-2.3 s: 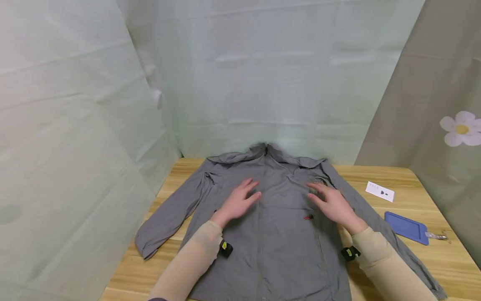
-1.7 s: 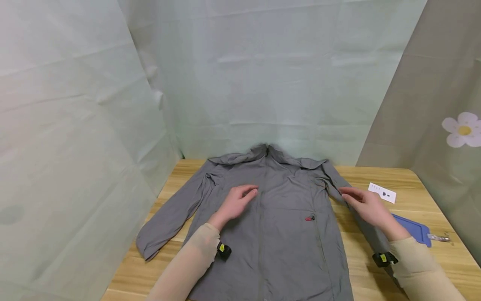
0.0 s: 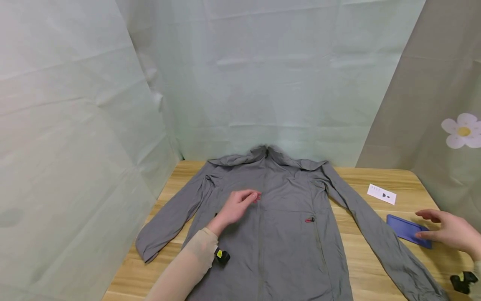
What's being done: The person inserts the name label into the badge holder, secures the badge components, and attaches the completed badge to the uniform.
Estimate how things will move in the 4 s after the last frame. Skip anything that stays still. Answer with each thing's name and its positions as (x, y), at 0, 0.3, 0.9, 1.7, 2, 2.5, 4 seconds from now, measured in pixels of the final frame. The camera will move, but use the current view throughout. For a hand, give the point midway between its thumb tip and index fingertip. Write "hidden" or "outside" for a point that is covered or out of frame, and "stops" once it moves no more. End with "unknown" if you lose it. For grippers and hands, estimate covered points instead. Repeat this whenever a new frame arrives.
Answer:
blue badge holder: (408, 230) (408, 230) (408, 230) (408, 229) (408, 228) (409, 227) (399, 201)
right hand: (410, 226) (410, 229) (408, 233) (408, 234) (407, 232) (409, 233) (398, 206)

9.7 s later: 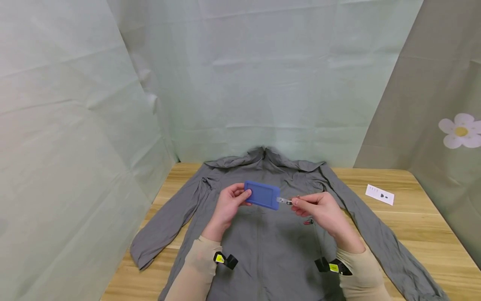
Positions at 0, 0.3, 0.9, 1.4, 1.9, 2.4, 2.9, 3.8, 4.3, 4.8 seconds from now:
blue badge holder: (262, 195) (263, 195) (269, 201) (269, 196) (274, 194) (272, 195) (271, 194) (272, 187) (273, 185) (277, 186)
metal badge clip with clear strap: (288, 201) (287, 200) (284, 199) (285, 196) (287, 194) (284, 194) (283, 195) stops
right hand: (284, 203) (284, 200) (281, 198) (282, 196) (284, 194) (281, 195) (280, 195) stops

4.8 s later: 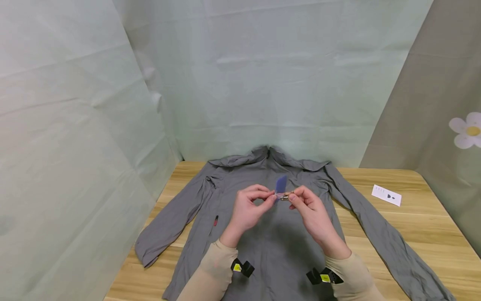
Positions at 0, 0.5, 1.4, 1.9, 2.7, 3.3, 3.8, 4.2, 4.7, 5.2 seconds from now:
blue badge holder: (281, 186) (274, 186) (276, 184) (277, 187) (274, 188) (271, 199) (272, 202) (271, 210) (274, 211) (270, 213)
left hand: (268, 198) (268, 199) (265, 198) (263, 200) (262, 197) (260, 190) (264, 185) (265, 192) (265, 198) (265, 198)

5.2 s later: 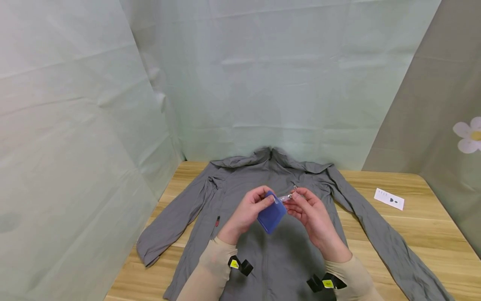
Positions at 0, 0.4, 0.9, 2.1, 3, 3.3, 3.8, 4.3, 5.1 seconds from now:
metal badge clip with clear strap: (288, 197) (291, 197) (292, 197) (293, 200) (296, 199) (296, 197) (298, 195) (303, 189) (303, 200)
right hand: (285, 194) (283, 196) (284, 196) (285, 198) (287, 196) (289, 195) (293, 194) (298, 190) (300, 199)

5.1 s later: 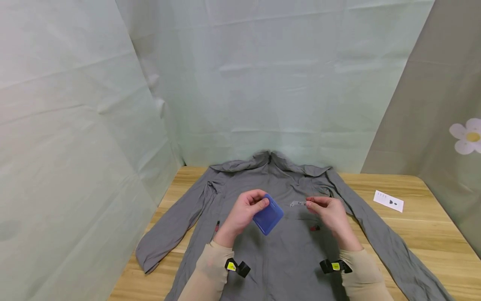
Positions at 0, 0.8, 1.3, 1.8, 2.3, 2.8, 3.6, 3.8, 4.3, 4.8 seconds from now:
right hand: (300, 202) (301, 206) (302, 208) (303, 209) (305, 209) (306, 209) (299, 198) (288, 202) (279, 210) (275, 215)

